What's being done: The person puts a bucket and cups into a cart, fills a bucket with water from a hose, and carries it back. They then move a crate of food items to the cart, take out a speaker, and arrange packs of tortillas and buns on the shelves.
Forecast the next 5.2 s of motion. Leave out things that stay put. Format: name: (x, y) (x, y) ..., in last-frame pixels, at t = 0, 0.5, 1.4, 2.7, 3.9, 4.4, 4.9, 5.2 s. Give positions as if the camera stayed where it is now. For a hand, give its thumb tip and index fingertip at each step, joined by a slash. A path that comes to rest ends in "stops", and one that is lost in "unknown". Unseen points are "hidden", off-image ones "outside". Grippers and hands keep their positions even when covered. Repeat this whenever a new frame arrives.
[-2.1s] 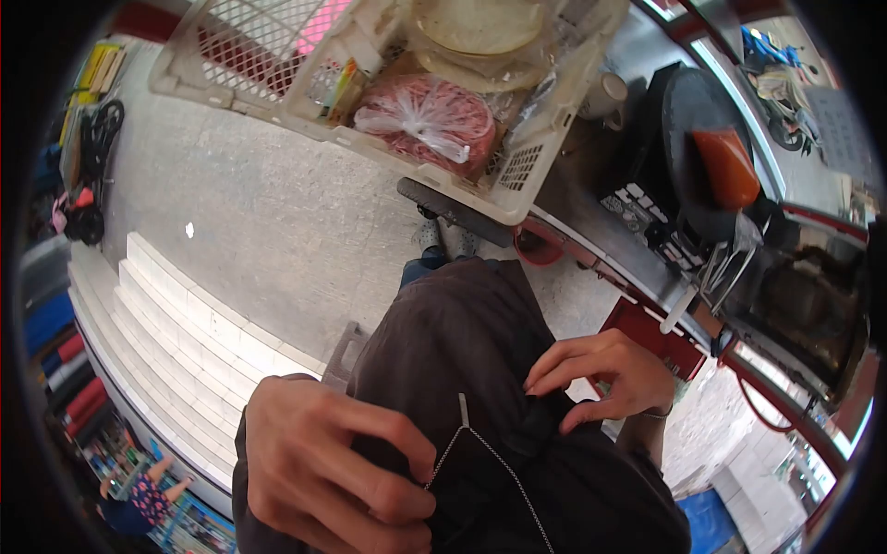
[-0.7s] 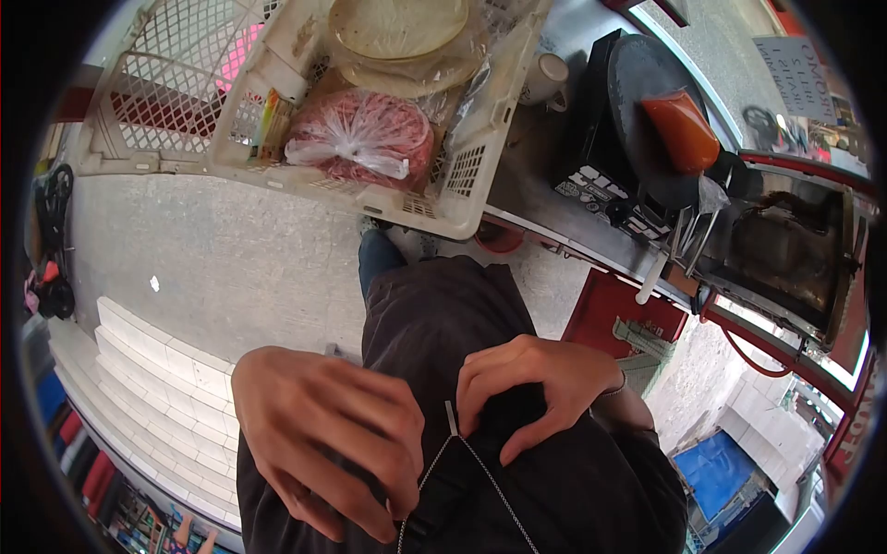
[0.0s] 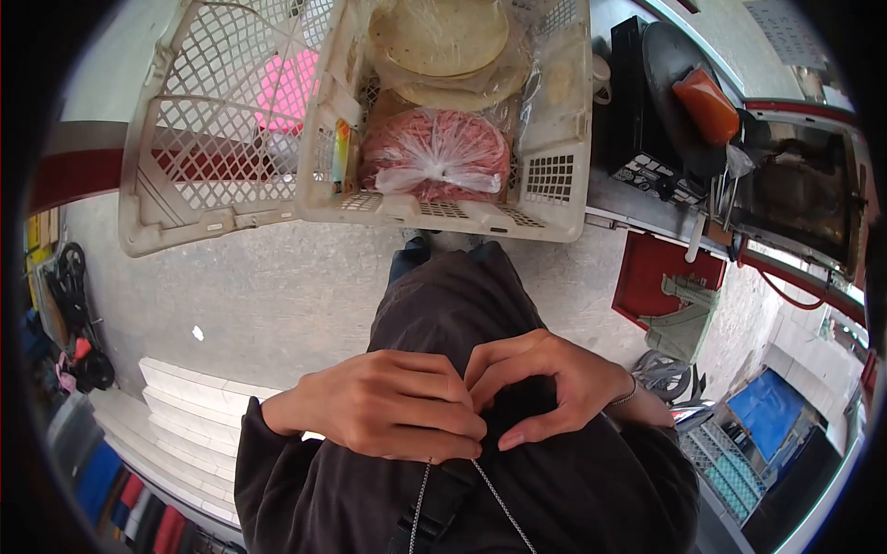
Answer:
left hand: (454, 460)/(474, 446) (418, 479)/(439, 469) (657, 425)/(638, 396) (669, 425)/(661, 373) (656, 444)/(626, 427) (680, 435)/(660, 408) (684, 428)/(669, 394) (692, 425)/(683, 405)
right hand: (509, 450)/(482, 421) (528, 462)/(505, 431) (664, 395)/(651, 392) (663, 400)/(656, 386) (672, 426)/(659, 412) (679, 418)/(676, 398) (688, 414)/(684, 392) (694, 417)/(693, 392)

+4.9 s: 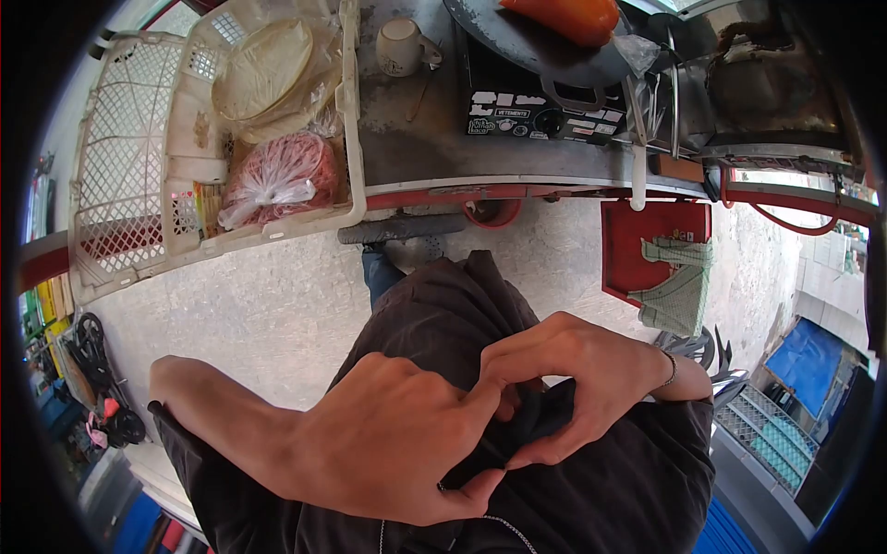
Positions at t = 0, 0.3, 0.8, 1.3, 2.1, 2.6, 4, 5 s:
small bagged tortilla pack: (263, 71) (263, 71) (263, 71) (263, 71) (263, 71) (263, 71) (254, 72) (232, 64)
left hand: (490, 479)/(462, 414) (496, 478)/(466, 439) (487, 482)/(465, 455) (461, 492)/(443, 479) (440, 512)/(428, 498) (428, 487)/(396, 484) (113, 365)/(108, 345) (198, 102)/(214, 107)
right hand: (525, 452)/(497, 414) (528, 460)/(510, 415) (533, 470)/(513, 432) (500, 490)/(484, 447) (488, 481)/(473, 445) (480, 469)/(460, 433) (285, 65)/(308, 64) (262, 37)/(277, 36)

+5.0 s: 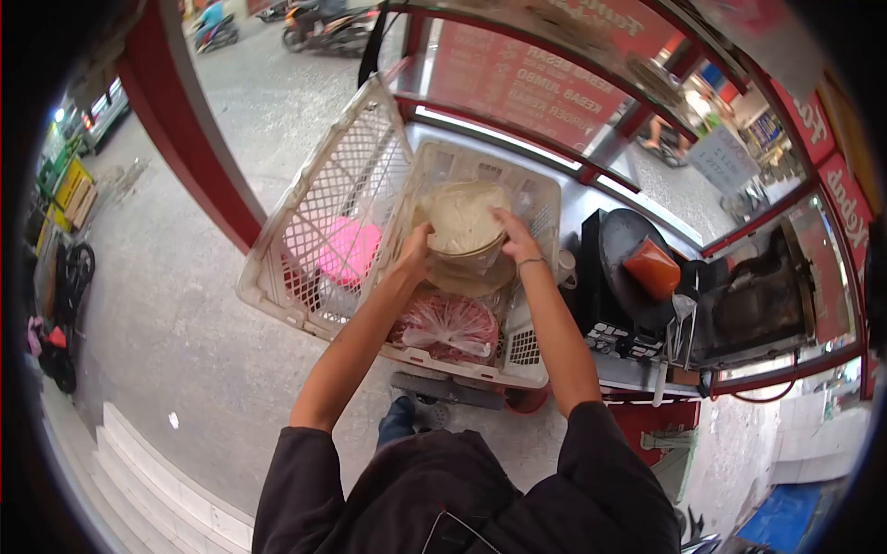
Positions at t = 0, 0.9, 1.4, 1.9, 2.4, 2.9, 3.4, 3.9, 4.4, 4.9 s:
small bagged tortilla pack: (464, 217) (589, 125) (594, 126) (584, 128) (584, 126) (585, 130) (594, 148) (588, 149) (596, 180) (596, 149)
tortilla pack with white label: hidden (464, 230) (466, 232) (462, 235) (462, 234) (463, 234) (459, 235) (472, 223) (524, 201) hidden
left hand: (433, 227)/(431, 237) (434, 230)/(437, 239) (435, 218)/(438, 226) (427, 250)/(404, 256) (422, 243)/(416, 245) (442, 241)/(424, 251) (454, 242)/(450, 251) (472, 233)/(464, 232) (506, 184)/(518, 189) (552, 124)/(566, 130)
right hand: (488, 211)/(488, 213) (610, 122)/(604, 121) (526, 205)/(524, 204) (611, 131)/(611, 128) (593, 151)/(599, 144) (610, 157)/(614, 156) (606, 178)/(624, 178) (606, 160)/(601, 162) (632, 209)/(620, 197) (659, 159)/(637, 164)

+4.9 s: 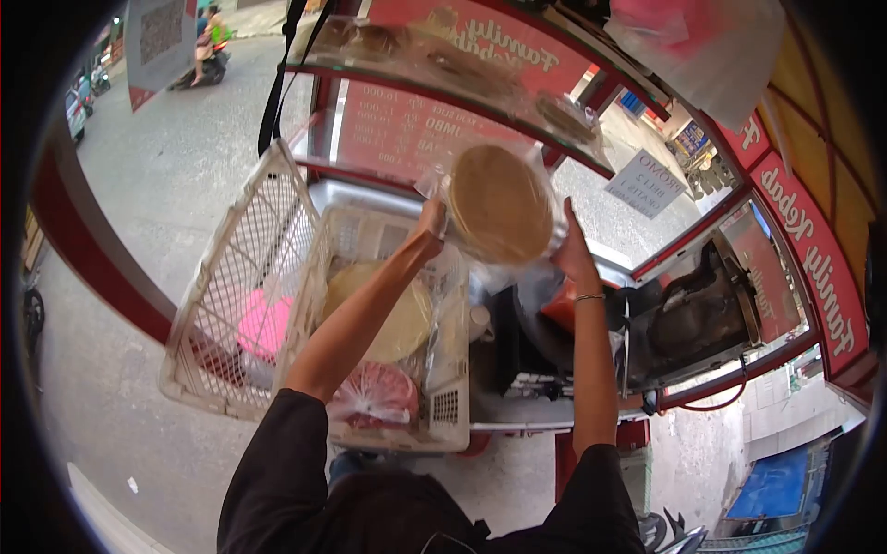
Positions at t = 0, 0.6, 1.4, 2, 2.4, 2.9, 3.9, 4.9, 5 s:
small bagged tortilla pack: (499, 204) (489, 177) (492, 173) (492, 173) (492, 173) (492, 173) (492, 173) (454, 156) (458, 157)
large bagged tortilla pack: (384, 312) (384, 312) (366, 312) (375, 311) (385, 309) (366, 226) (362, 145) (355, 141) (354, 142)
left hand: (452, 182)/(468, 186) (381, 187)/(388, 193) (353, 310)/(346, 314) (362, 315)/(355, 318) (369, 304)/(362, 306) (295, 223)/(315, 213) (323, 146)/(326, 155) (325, 157)/(317, 155) (344, 224)/(347, 217)
right hand: (569, 204)/(547, 210) (533, 174)/(540, 181) (401, 311)/(422, 299) (408, 323)/(412, 328) (414, 311)/(402, 319) (436, 184)/(435, 178) (397, 145)/(429, 147) (491, 154)/(511, 158) (438, 206)/(450, 199)

